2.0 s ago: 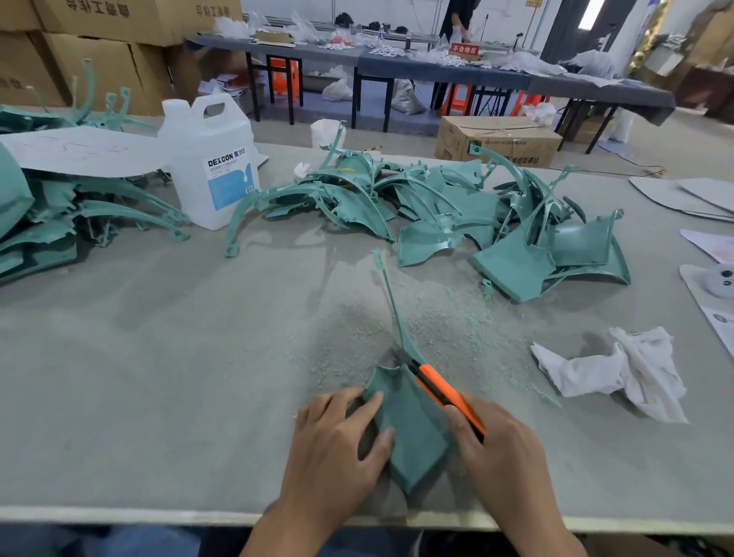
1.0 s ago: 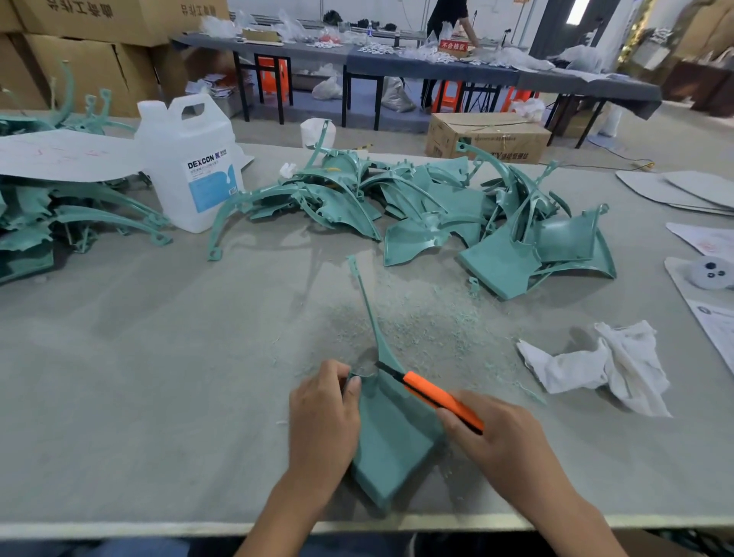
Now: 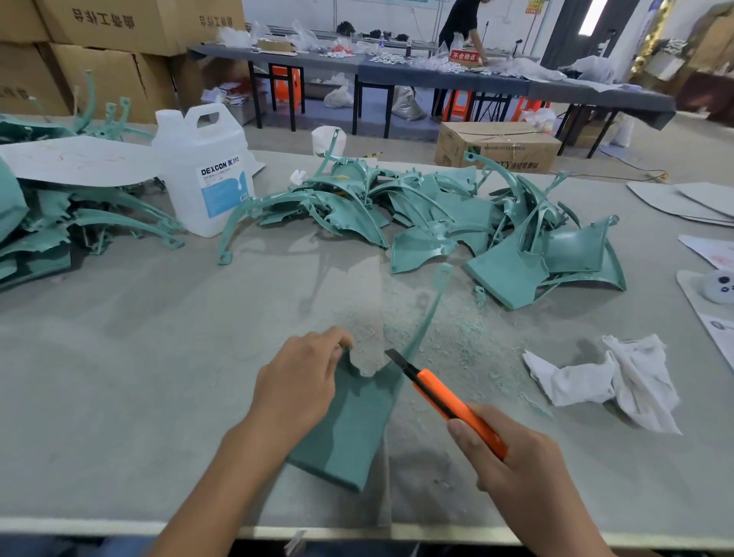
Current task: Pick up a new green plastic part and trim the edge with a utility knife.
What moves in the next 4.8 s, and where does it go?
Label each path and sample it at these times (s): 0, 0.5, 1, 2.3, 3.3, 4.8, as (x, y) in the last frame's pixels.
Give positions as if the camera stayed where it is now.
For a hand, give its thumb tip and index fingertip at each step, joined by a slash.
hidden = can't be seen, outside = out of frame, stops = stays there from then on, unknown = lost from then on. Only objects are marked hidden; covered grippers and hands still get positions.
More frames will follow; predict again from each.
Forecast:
green plastic part: (353, 421) (344, 432) (346, 429) (341, 436) (237, 416) (223, 324)
orange utility knife: (445, 399) (403, 407) (440, 317) (384, 369) (439, 365) (420, 380)
left hand: (333, 343)/(346, 344) (323, 369)/(323, 372) (319, 376)/(322, 372) (320, 378)/(325, 376) (368, 348)/(361, 352) (334, 361)/(337, 360)
right hand: (452, 434)/(450, 420) (407, 427)/(405, 410) (446, 330)/(455, 321) (385, 366)/(411, 363) (440, 388)/(434, 394) (418, 395)/(421, 363)

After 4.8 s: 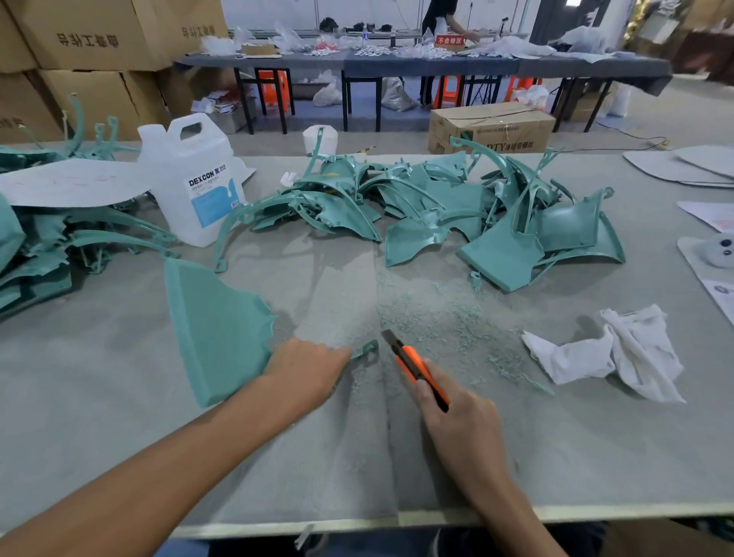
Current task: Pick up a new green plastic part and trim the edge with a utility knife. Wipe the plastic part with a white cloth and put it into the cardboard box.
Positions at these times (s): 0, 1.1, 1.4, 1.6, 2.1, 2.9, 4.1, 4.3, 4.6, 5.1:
green plastic part: (220, 331) (275, 362) (289, 311) (292, 317) (318, 335) (296, 331) (260, 351) (257, 316) (280, 347) (318, 358)
orange utility knife: (417, 369) (443, 350) (447, 347) (440, 356) (393, 412) (469, 261) (479, 204) (465, 266) (458, 365) (481, 382)
white cloth: (611, 353) (611, 353) (611, 353) (611, 353) (611, 353) (611, 353) (611, 353) (611, 353) (611, 353) (551, 327)
left hand: (333, 358)/(337, 356) (266, 423)/(257, 340) (278, 333)/(278, 319) (270, 344)/(282, 319) (321, 342)/(340, 345) (264, 362)/(303, 320) (219, 376)/(273, 340) (250, 335)/(280, 304) (274, 365)/(287, 352) (311, 376)/(330, 350)
right hand: (417, 384)/(418, 352) (447, 375)/(450, 349) (452, 371)/(442, 375) (444, 373)/(435, 372) (401, 436)/(400, 400) (472, 266)/(477, 277) (502, 226)/(486, 218) (482, 283)/(486, 290) (473, 373)/(478, 377) (567, 310)/(560, 296)

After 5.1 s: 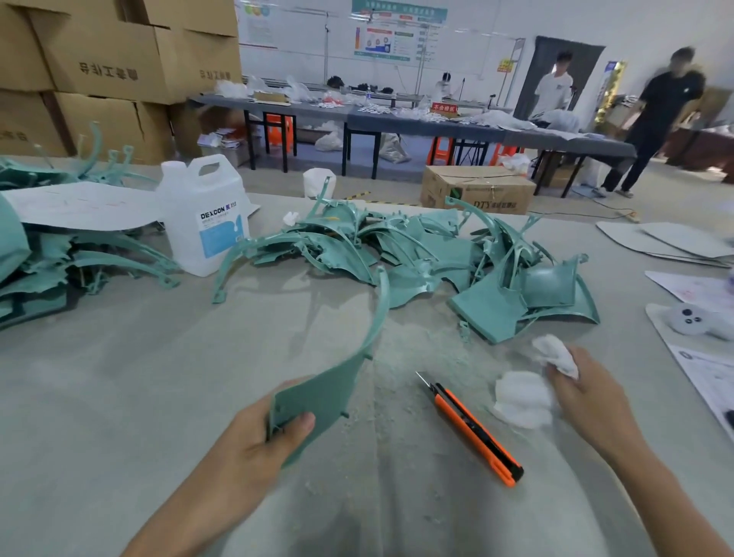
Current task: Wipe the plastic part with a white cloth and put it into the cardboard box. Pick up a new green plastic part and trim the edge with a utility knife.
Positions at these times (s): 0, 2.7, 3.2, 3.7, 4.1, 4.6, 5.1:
green plastic part: (321, 397) outside hidden hidden hidden hidden hidden
white cloth: (537, 381) hidden hidden (603, 405) stops
green plastic part: (411, 284) (411, 284) (411, 284) (411, 284) (413, 280) (428, 273) (369, 266)
left hand: (313, 415)/(332, 390) outside outside (248, 359)/(259, 361) (409, 309)/(402, 301) (413, 284)/(409, 288) (345, 282)/(338, 288)

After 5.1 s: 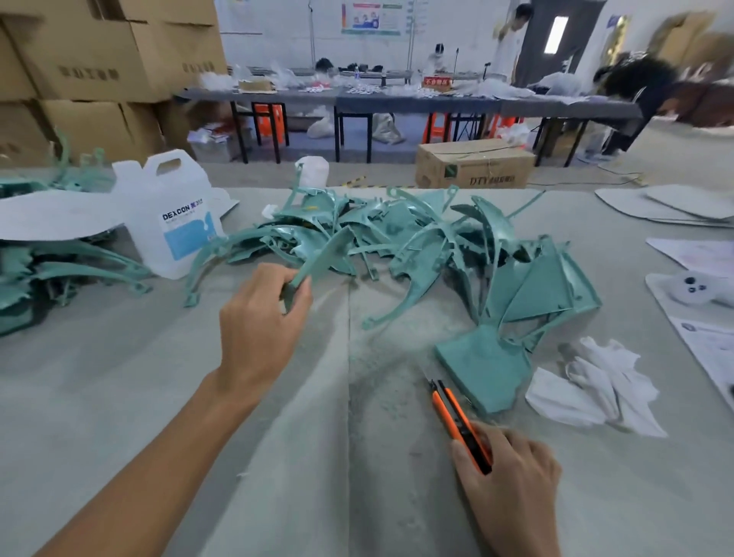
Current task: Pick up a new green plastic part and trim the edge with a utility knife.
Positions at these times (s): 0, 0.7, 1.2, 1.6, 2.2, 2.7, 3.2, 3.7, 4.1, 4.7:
orange utility knife: (456, 420) (461, 420) (463, 417) (466, 413) (438, 420) (330, 422) (353, 404) (373, 366) (328, 397) (446, 369)
green plastic part: (319, 260) (319, 277) (231, 384) (227, 396) (277, 392) (284, 399) (290, 399) (288, 397) (291, 402) (254, 391)
left hand: (299, 278)/(291, 286) (319, 279)/(307, 289) (173, 386)/(193, 383) (180, 380)/(195, 391) (280, 420)/(270, 450) (288, 426)/(269, 461) (287, 427)/(275, 448) (285, 427)/(268, 460) (284, 429)/(281, 436) (269, 421)/(263, 445)
right hand: (451, 460)/(467, 439) (456, 451)/(469, 432) (464, 451)/(475, 431) (468, 449)/(480, 432) (426, 462)/(441, 433) (344, 466)/(339, 414) (364, 435)/(352, 391) (382, 392)/(377, 357) (335, 426)/(319, 371) (452, 386)/(446, 388)

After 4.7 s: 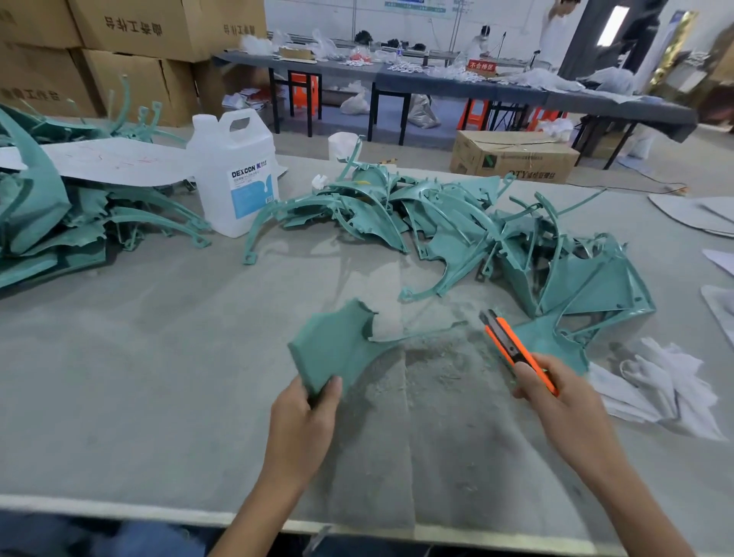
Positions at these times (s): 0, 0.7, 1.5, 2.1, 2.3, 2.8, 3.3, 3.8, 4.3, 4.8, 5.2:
orange utility knife: (514, 350) (453, 384) (406, 391) (413, 385) (417, 381) (451, 400) (450, 395) (457, 389) (424, 395) (427, 394) (438, 392)
green plastic part: (335, 347) (359, 404) (381, 403) (382, 401) (384, 399) (431, 398) (430, 398) (389, 395) (377, 413) (378, 416) (360, 422)
left hand: (336, 378)/(330, 399) (347, 459)/(337, 415) (392, 447)/(373, 406) (394, 444)/(375, 405) (396, 442)/(375, 412) (400, 416)/(399, 391) (400, 417)/(399, 391) (347, 362)/(355, 343) (347, 358)/(347, 365) (348, 359)/(350, 364) (338, 361)/(350, 358)
right hand: (520, 366)/(511, 368) (459, 412)/(459, 396) (409, 415)/(409, 383) (416, 408)/(414, 377) (424, 402)/(421, 373) (449, 425)/(454, 394) (449, 416)/(448, 386) (459, 417)/(468, 397) (428, 425)/(436, 405) (430, 421)/(439, 395) (441, 421)/(447, 399)

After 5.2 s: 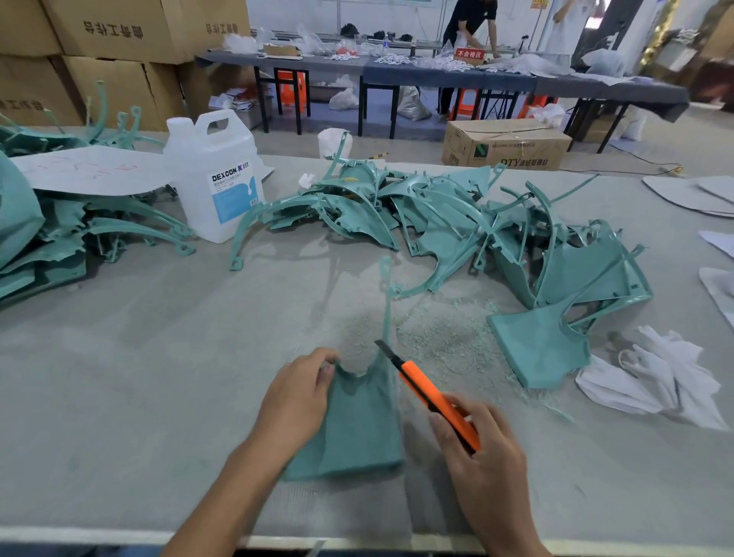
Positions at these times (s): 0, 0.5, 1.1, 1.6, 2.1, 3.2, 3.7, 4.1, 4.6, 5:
orange utility knife: (430, 394) (397, 412) (440, 339) (419, 368) (472, 365) (450, 383) (470, 369) (473, 370) (478, 370) (434, 395)
green plastic part: (353, 427) (317, 408) (319, 407) (320, 408) (271, 406) (229, 321) (264, 357) (295, 374) (295, 344) (311, 349)
left hand: (328, 365)/(340, 361) (302, 358)/(303, 356) (307, 363)/(297, 363) (304, 359)/(296, 354) (397, 341)/(394, 331) (325, 376)/(351, 361) (375, 326)/(403, 308) (285, 420)/(274, 340) (275, 371)/(270, 346) (308, 367)/(308, 390)
right hand: (434, 423)/(440, 401) (400, 444)/(404, 417) (452, 366)/(455, 335) (430, 396)/(430, 362) (484, 396)/(485, 382) (463, 403)/(463, 374) (482, 394)/(473, 375) (484, 396)/(480, 374) (489, 396)/(481, 375) (443, 429)/(448, 401)

